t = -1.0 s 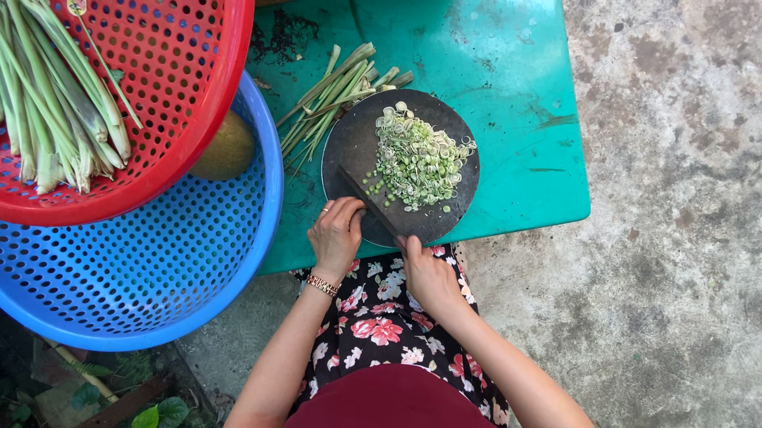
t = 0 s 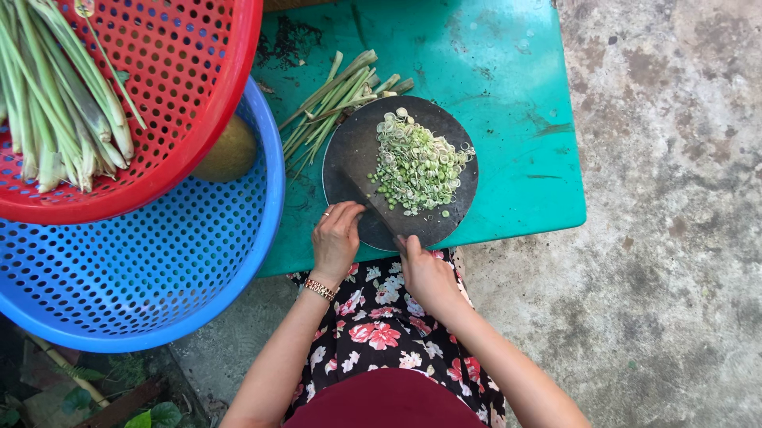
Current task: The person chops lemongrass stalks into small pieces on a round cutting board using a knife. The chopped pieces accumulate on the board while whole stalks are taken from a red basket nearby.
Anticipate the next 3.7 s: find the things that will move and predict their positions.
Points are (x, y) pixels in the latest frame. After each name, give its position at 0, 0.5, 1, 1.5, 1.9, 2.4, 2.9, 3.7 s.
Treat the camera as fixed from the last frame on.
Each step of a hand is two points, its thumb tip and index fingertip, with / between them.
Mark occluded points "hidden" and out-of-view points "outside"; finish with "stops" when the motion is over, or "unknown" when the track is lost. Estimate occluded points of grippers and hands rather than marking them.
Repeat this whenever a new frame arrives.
dark-bladed kitchen knife: (377, 212) (381, 224) (389, 240) (398, 224) (391, 240) (379, 224) (388, 241) (403, 196)
short lemongrass stalk piece: (363, 209) (363, 211) (363, 212) (363, 213) hidden hidden hidden (337, 141)
left hand: (356, 218)/(361, 209) (355, 218)/(358, 208) (355, 218)/(357, 211) (357, 220)/(358, 214) (357, 221)/(359, 213) (355, 218)/(358, 209) (356, 219)/(358, 212) (337, 144)/(331, 131)
right hand: (404, 257)/(412, 248) (415, 272)/(421, 263) (419, 287)/(427, 278) (416, 268)/(426, 258) (417, 292)/(429, 287) (403, 279)/(414, 272) (416, 293)/(426, 285) (426, 240)/(442, 236)

